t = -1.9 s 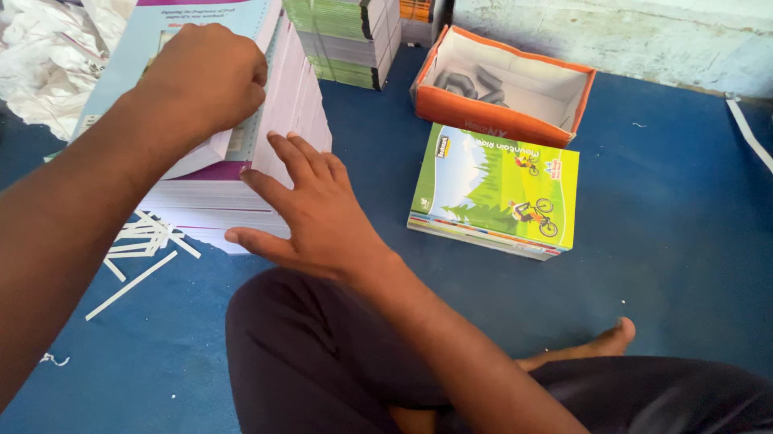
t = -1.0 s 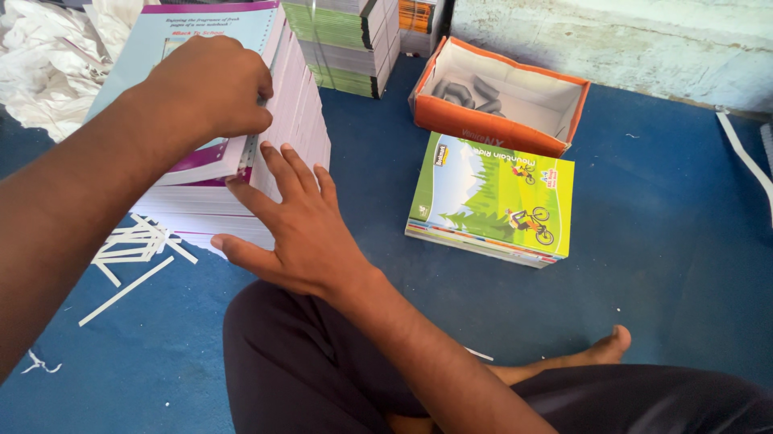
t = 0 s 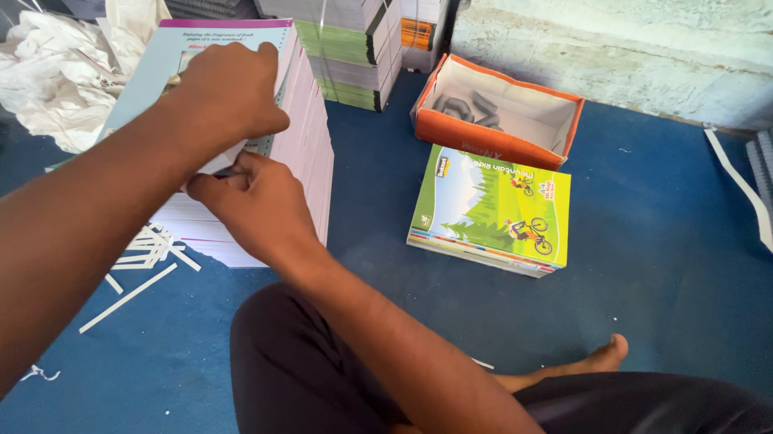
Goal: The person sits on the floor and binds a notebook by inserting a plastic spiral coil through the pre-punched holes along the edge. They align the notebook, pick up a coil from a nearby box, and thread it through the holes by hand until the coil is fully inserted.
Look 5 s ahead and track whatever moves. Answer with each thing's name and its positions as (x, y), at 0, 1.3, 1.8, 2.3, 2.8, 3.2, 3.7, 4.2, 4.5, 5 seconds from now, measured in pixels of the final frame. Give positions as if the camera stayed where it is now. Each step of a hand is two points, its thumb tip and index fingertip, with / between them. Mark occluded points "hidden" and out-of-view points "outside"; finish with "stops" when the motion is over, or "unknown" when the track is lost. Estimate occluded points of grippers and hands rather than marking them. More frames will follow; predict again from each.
purple-edged notebook with house cover: (199, 92) (262, 66) (498, 116) (555, 135) (558, 139) (557, 143) (555, 145) (548, 141) (549, 139) (510, 156)
left hand: (270, 117)/(253, 75) (331, 26)/(323, 18) (496, 39)/(469, 46) (473, 142)/(478, 123) (480, 155)/(477, 132) (496, 157)/(474, 130) (496, 153)/(484, 139) (488, 157)/(476, 146) (491, 152)/(480, 137) (476, 175)/(477, 172)
right hand: (187, 182)/(214, 196) (364, 193)/(363, 188) (542, 143)/(500, 133) (564, 167)/(579, 149) (563, 166)/(601, 144) (569, 166)/(592, 147) (569, 170)/(585, 148) (563, 168)/(581, 145) (565, 170)/(580, 149) (543, 154)/(542, 144)

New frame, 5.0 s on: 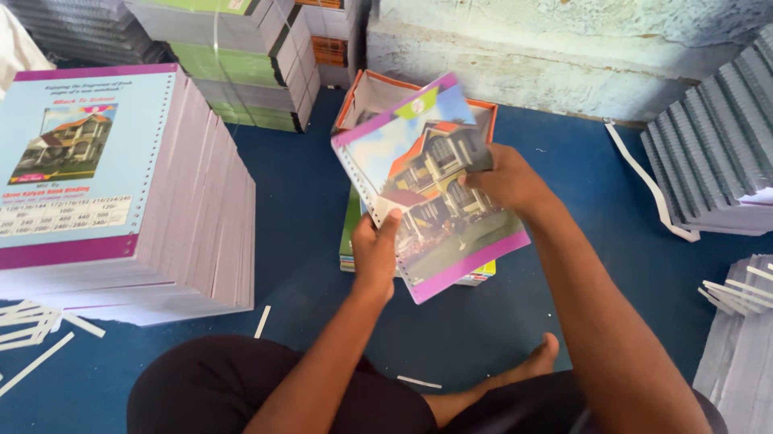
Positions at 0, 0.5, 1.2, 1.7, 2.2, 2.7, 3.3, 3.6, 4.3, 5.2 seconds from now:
purple-edged notebook with house cover: (430, 187) (409, 225) (417, 219) (428, 217) (435, 216) (434, 180) (437, 186) (436, 185) (435, 178) (436, 210)
left hand: (397, 212)/(399, 206) (393, 238)/(392, 236) (395, 235)/(395, 234) (380, 221)/(376, 215) (344, 173)/(366, 194) (361, 187)/(361, 175) (369, 190)/(358, 169) (371, 191)/(362, 175) (370, 185)/(362, 172) (376, 203)/(376, 198)
right hand: (462, 181)/(460, 170) (438, 205)/(453, 157) (491, 218)/(470, 225) (485, 230)/(481, 220) (503, 219)/(493, 201) (498, 198)/(502, 181) (495, 209)/(498, 192) (492, 208)/(498, 189) (491, 207)/(495, 193) (497, 224)/(499, 199)

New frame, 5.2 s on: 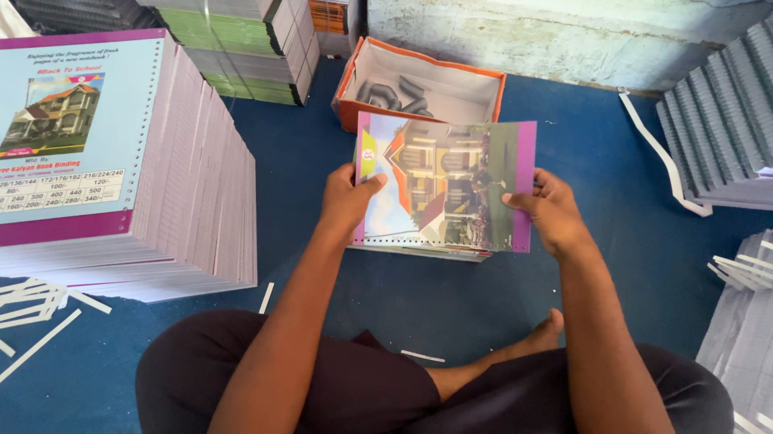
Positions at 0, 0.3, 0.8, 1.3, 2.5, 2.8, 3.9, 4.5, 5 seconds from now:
purple-edged notebook with house cover: (444, 183) (443, 184) (439, 199) (437, 202) (443, 208) stops
clear plastic spiral coil: hidden hidden hidden hidden hidden hidden hidden (474, 75) (490, 72)
left hand: (383, 177)/(382, 172) (382, 179)/(382, 175) (383, 191)/(371, 192) (384, 195)/(354, 178) (376, 148)/(357, 143) (374, 146)/(357, 142) (373, 144)/(357, 138) (376, 140)/(360, 136) (383, 145)/(371, 145)
right hand: (506, 198)/(509, 173) (510, 197)/(510, 173) (499, 207)/(498, 193) (497, 212)/(518, 197) (428, 118)/(430, 119) (436, 125)/(429, 122) (464, 132)/(458, 132) (480, 63)/(479, 72) (497, 48)/(506, 45)

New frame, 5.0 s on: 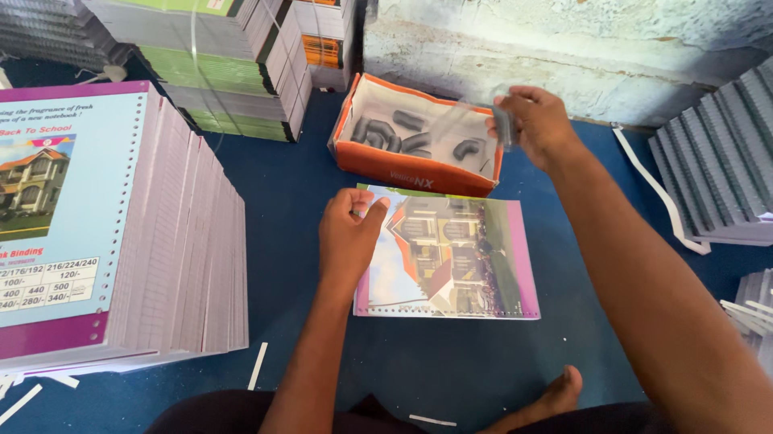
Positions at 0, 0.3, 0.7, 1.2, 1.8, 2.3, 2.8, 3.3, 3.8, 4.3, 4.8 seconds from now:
clear plastic spiral coil: (493, 118) (489, 131) (455, 142) (443, 134) (435, 136) (454, 123) (499, 191) (469, 253) (441, 297) (418, 406) (326, 388)
left hand: (385, 201)/(371, 198) (383, 200)/(370, 198) (381, 196)/(368, 195) (380, 195)/(368, 196) (376, 192)/(367, 192) (377, 189)/(371, 189) (410, 197)/(421, 184) (481, 256)/(482, 226) (457, 327)/(448, 280) outside/(447, 393) (347, 427)/(359, 393)
right hand: (501, 96)/(509, 91) (489, 114)/(488, 118) (461, 137)/(467, 134) (454, 144)/(450, 134) (437, 128)/(434, 119) (466, 121)/(458, 104) (518, 195)/(533, 180) (473, 273)/(479, 265) (492, 311)/(483, 290) (483, 402)/(468, 401) (468, 390)/(454, 385)

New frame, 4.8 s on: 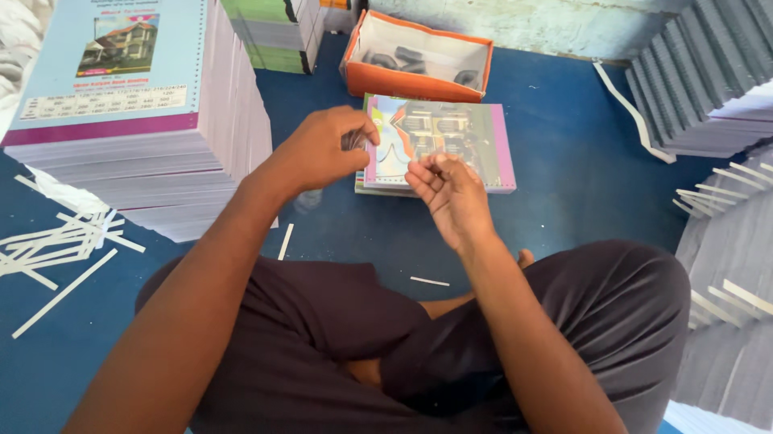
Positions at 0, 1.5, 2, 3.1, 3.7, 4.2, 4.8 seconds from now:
clear plastic spiral coil: (348, 145) (354, 158) (334, 139) (355, 169) stops
left hand: (362, 158)/(370, 142) (347, 151)/(335, 154) (321, 129)/(314, 144) (365, 155)/(348, 171) stops
right hand: (442, 156)/(433, 158) (373, 167)/(369, 171) (410, 153)/(407, 155) (370, 174)/(363, 178) stops

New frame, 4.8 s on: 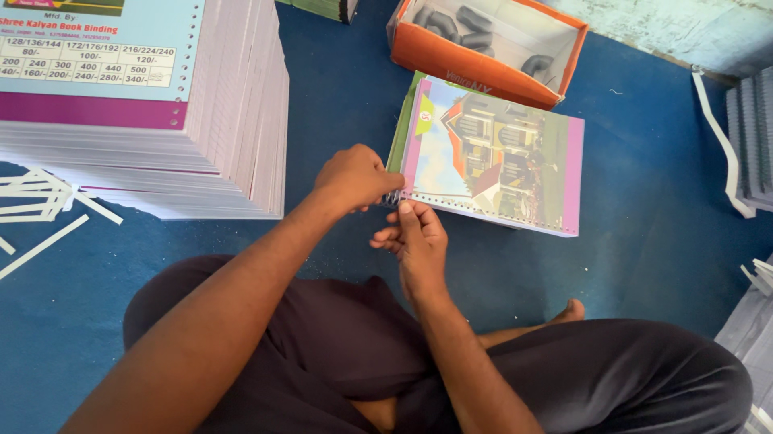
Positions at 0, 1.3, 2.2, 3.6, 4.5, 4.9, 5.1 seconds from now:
clear plastic spiral coil: (389, 198) (358, 212) (357, 211) (354, 214) (337, 212) (336, 210) (345, 200)
left hand: (400, 182)/(380, 195) (401, 181)/(397, 195) (401, 179)/(395, 198) (407, 179)/(398, 200) (391, 189)/(385, 196) (389, 200)/(386, 179) (388, 187)/(380, 191)

